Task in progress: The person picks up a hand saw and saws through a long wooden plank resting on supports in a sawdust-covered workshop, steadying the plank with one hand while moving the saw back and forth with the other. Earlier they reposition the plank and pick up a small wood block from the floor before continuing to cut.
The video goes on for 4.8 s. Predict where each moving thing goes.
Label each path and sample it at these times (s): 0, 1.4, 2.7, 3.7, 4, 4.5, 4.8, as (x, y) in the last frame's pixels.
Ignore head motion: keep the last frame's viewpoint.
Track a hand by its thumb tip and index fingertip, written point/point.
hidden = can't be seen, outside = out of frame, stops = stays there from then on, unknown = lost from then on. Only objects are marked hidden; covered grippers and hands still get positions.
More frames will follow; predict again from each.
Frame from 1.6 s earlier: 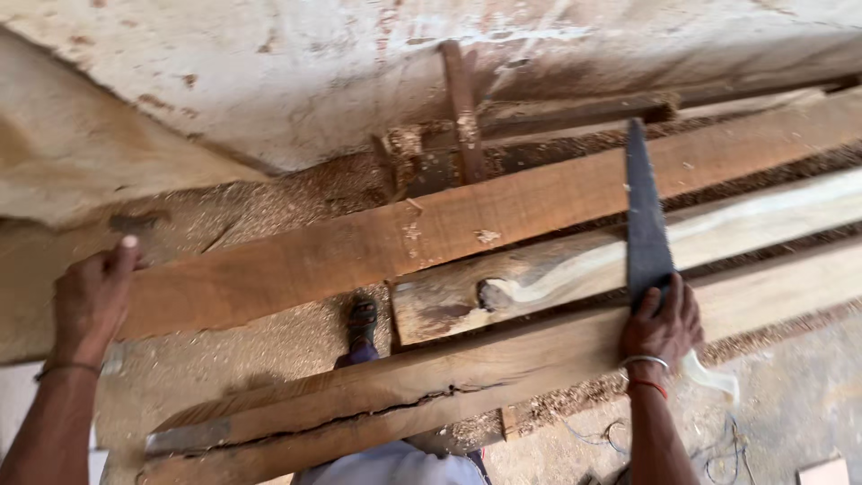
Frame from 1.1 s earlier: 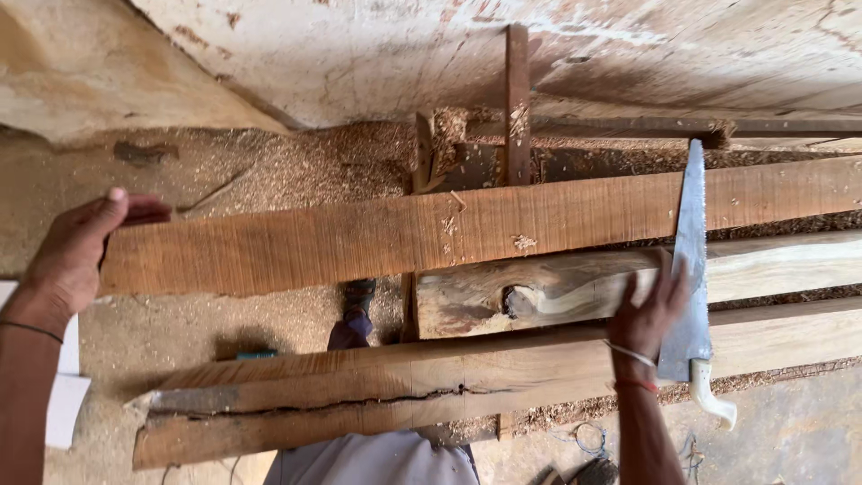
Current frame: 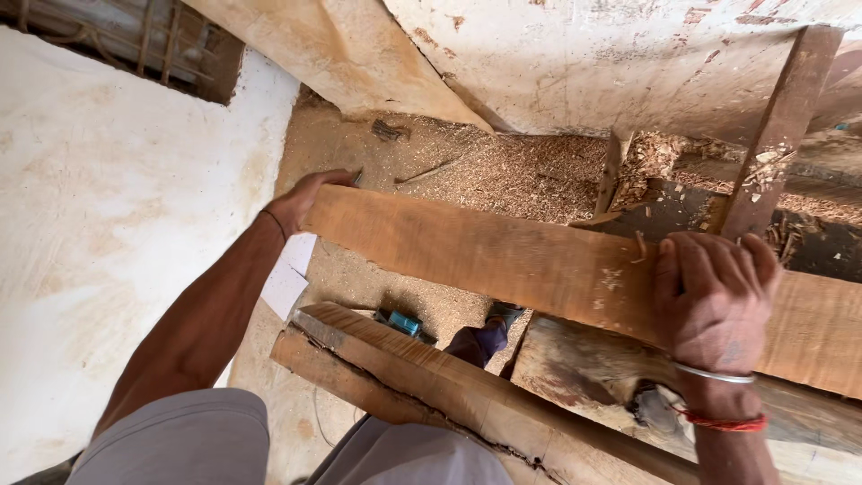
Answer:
reddish-brown wooden plank: (593, 279) outside outside outside outside outside outside
long plank with dark crack: (471, 411) (471, 411) (471, 411) (471, 411) (471, 411) (471, 411) outside
left hand: (354, 173)/(360, 190) (583, 105)/(585, 142) (675, 85)/(660, 88) (743, 50)/(712, 36) (772, 82)/(765, 43) (610, 350)/(618, 310) (519, 334)/(508, 318)
right hand: (673, 241)/(678, 253) outside outside outside outside outside outside

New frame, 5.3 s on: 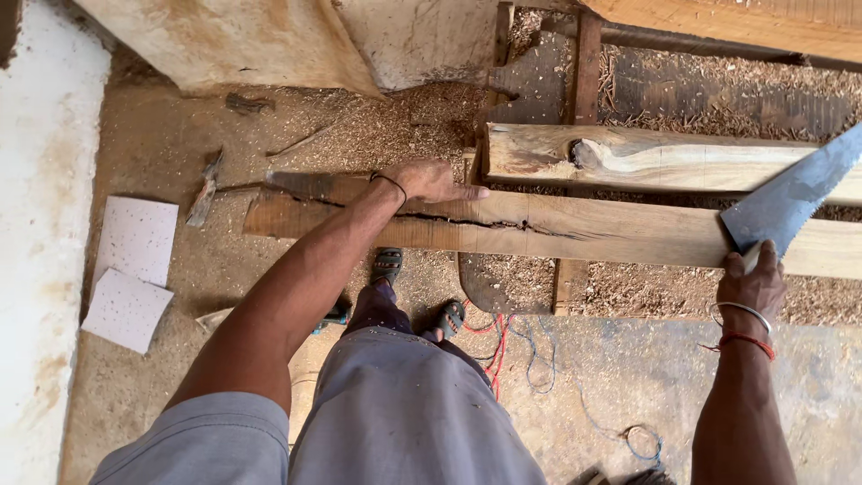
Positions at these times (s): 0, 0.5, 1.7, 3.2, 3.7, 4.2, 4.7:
hand saw with white handle: (781, 206) (756, 207) (704, 214) (661, 290) (665, 226) (668, 201) (668, 201)
long plank with dark crack: (593, 230) (604, 235) (538, 229) (440, 246) (489, 229) (518, 238) (516, 238)
left hand: (485, 199)/(434, 200) (442, 132)/(453, 195) (412, 219)/(373, 219) (397, 209)/(382, 213) (416, 193)/(394, 191) (411, 184)/(393, 184) (417, 178)/(396, 176)
right hand: (735, 253)/(771, 238) (696, 260)/(733, 248) (627, 263)/(668, 253) (651, 305)/(652, 281) (639, 292)/(645, 265) (624, 281)/(649, 247) (635, 274)/(654, 246)

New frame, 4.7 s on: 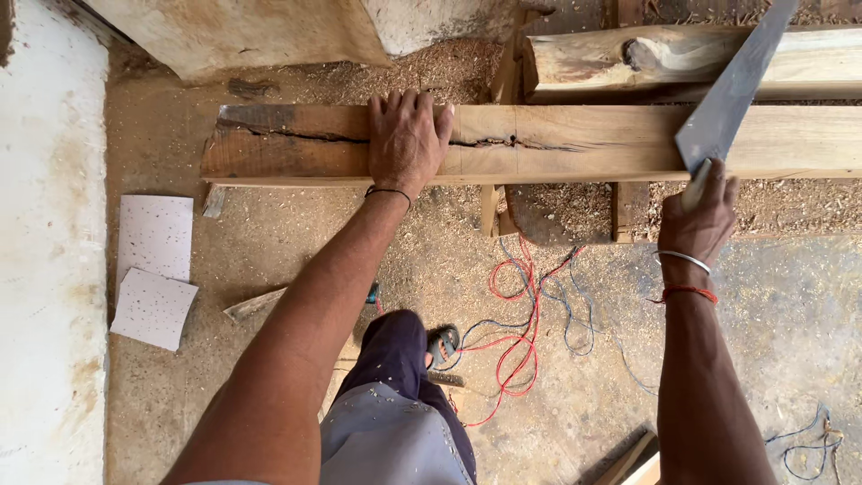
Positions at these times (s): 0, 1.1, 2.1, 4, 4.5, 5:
hand saw with white handle: (723, 110) (635, 280) (789, 197) outside outside outside
long plank with dark crack: (579, 143) (684, 135) (654, 166) (715, 180) (842, 142) outside
left hand: (450, 109)/(426, 112) (444, 103)/(418, 111) (437, 129)/(417, 129) (350, 122)/(331, 160) (554, 129)/(527, 109) (800, 153)/(763, 129)
right hand: (694, 194)/(715, 159) (567, 340)/(556, 347) (665, 252)/(664, 246) (826, 181)/(814, 194) outside/(846, 222) (792, 206)/(741, 203)

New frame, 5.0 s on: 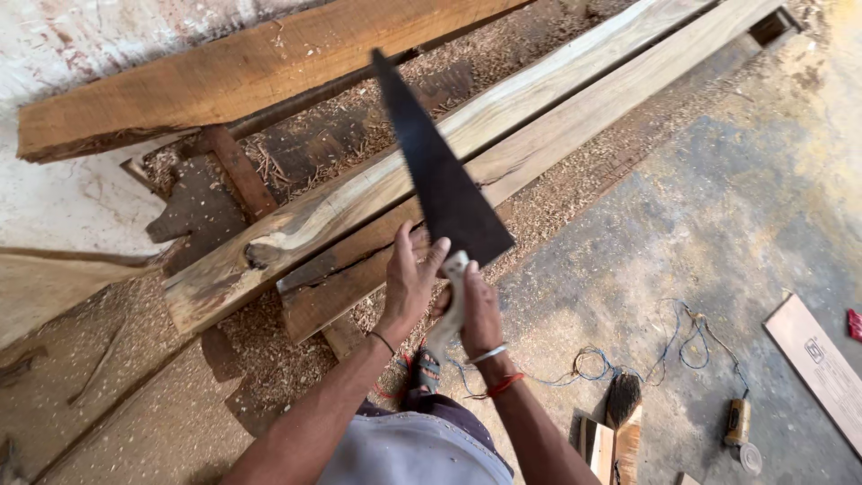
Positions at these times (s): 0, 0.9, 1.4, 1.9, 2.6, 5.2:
hand saw with white handle: (451, 202) (356, 210) stops
left hand: (438, 240)/(416, 224) (493, 224)/(479, 202) (634, 203)/(626, 193) (758, 144)/(750, 145) (784, 67)/(772, 63) outside/(756, 6)
right hand: (468, 271)/(442, 280) (573, 283)/(550, 289) (667, 275)/(646, 277) (764, 210)/(743, 214) (844, 90)/(823, 97) (692, 52)/(678, 46)

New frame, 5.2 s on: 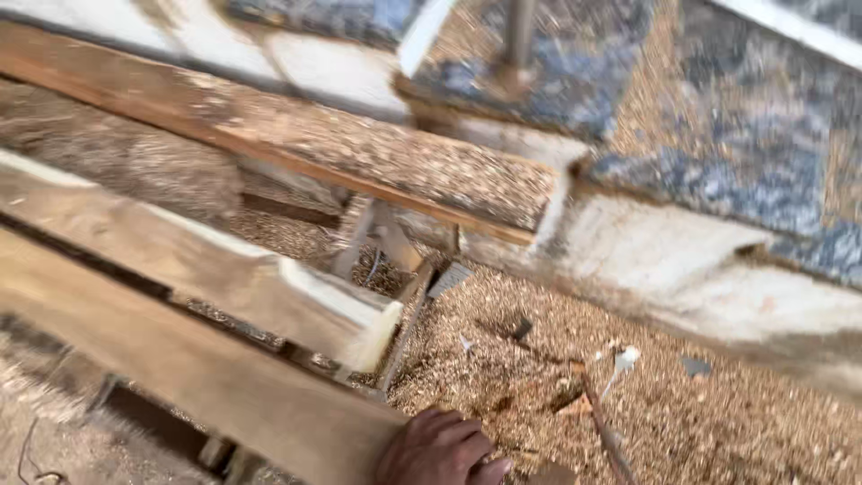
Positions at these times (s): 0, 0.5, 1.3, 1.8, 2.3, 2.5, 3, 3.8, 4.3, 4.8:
left hand: (493, 465)/(472, 459) outside/(390, 458) outside outside outside outside outside outside outside outside

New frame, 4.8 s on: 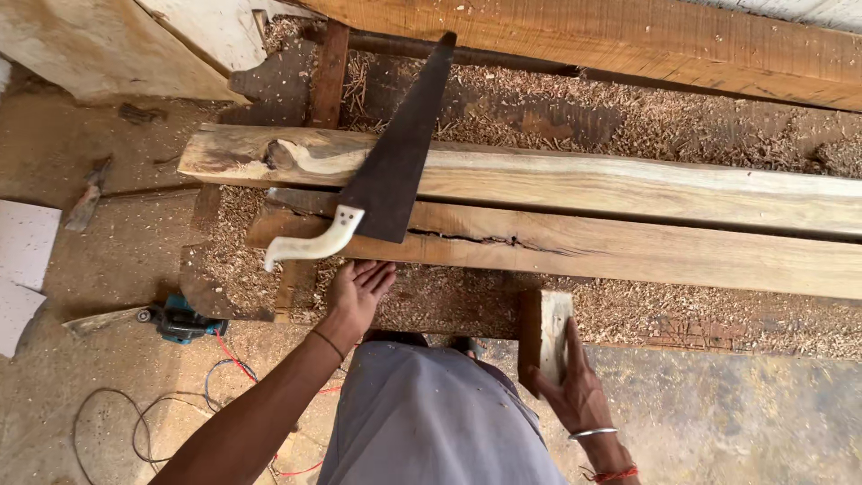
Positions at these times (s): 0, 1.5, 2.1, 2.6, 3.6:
long plank with dark crack: (586, 248) (563, 249) (591, 248) (605, 248) (587, 247)
small wood block: (544, 337) (539, 335) (540, 331) (548, 305) (521, 288)
left hand: (359, 259)/(374, 261) (298, 199)/(284, 229) (284, 187)/(268, 198) (277, 181)/(262, 192) (334, 191)/(333, 168)
right hand: (529, 369)/(577, 316) (517, 361)/(575, 332) (523, 363)/(569, 332) (534, 308)/(584, 299) (376, 228)/(394, 201)

